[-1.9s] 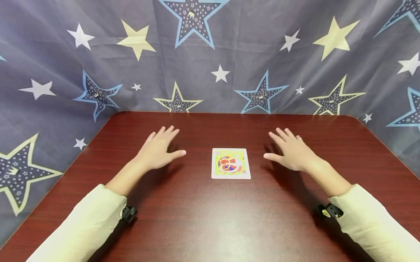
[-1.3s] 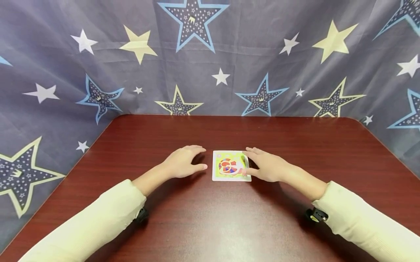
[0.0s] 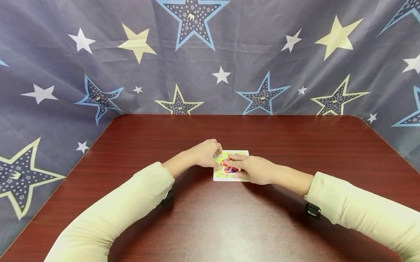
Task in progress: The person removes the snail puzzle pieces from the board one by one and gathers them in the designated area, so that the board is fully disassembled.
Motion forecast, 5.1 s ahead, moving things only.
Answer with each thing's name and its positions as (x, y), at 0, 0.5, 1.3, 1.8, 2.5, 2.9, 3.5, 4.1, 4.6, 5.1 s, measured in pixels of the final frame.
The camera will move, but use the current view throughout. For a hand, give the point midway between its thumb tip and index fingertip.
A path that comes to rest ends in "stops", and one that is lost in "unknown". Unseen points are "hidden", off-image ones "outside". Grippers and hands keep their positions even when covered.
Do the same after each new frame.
yellow-green corner puzzle piece with pink mark: (222, 156) (223, 156) (223, 156) (222, 155) (223, 155) (222, 155) (211, 152) (193, 151) (179, 153) (173, 152)
left hand: (217, 160) (218, 157) (218, 155) (217, 155) (217, 154) (217, 153) (206, 148) (186, 148) (174, 148) (169, 149)

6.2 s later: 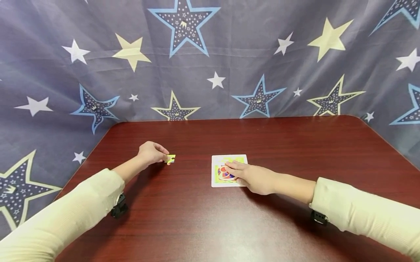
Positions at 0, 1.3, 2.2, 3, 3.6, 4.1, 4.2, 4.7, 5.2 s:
yellow-green edge puzzle piece with two tabs: (230, 159) (230, 159) (229, 160) (226, 153) (209, 153) (193, 156) (191, 155) (188, 158) (187, 158)
left hand: (165, 157) (214, 156) (221, 160) (219, 153) (202, 152) (187, 153) (185, 154) (180, 155) (181, 157)

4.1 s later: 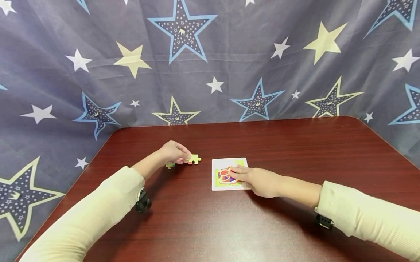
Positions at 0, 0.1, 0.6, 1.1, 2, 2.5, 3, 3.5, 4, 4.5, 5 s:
left hand: (187, 156) (185, 157) (181, 159) (182, 160) (181, 160) (185, 157) (202, 156) (221, 160) (231, 163) (234, 164) (234, 161)

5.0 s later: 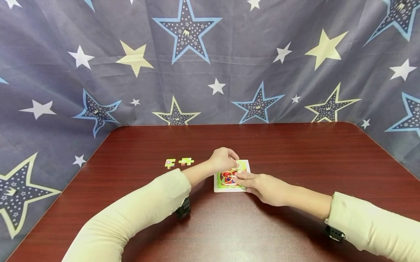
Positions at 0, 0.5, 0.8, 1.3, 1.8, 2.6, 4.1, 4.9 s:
yellow-green corner puzzle piece: (241, 166) (242, 166) (242, 164) (231, 158) (212, 157) (207, 160) (203, 160) hidden
left hand: (234, 163) (235, 163) (235, 162) (225, 154) (206, 153) (201, 157) (196, 158) (219, 172)

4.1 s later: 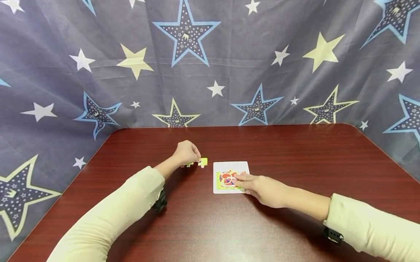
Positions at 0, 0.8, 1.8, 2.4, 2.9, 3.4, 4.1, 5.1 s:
left hand: (196, 160) (218, 173) (217, 176) (217, 175) stops
right hand: (235, 186) (234, 186) (228, 186) (226, 187) stops

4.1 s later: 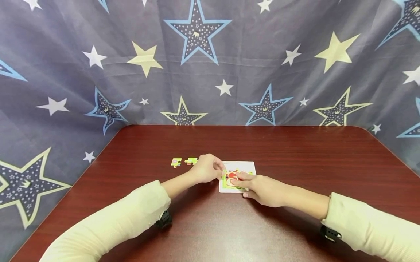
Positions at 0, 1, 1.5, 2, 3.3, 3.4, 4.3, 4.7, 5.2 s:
green and red puzzle piece: (229, 175) (229, 174) (231, 173) (231, 173) (176, 175) stops
left hand: (221, 173) (221, 172) (222, 170) (224, 167) (171, 172) (169, 172) (167, 171) (168, 172) (169, 163)

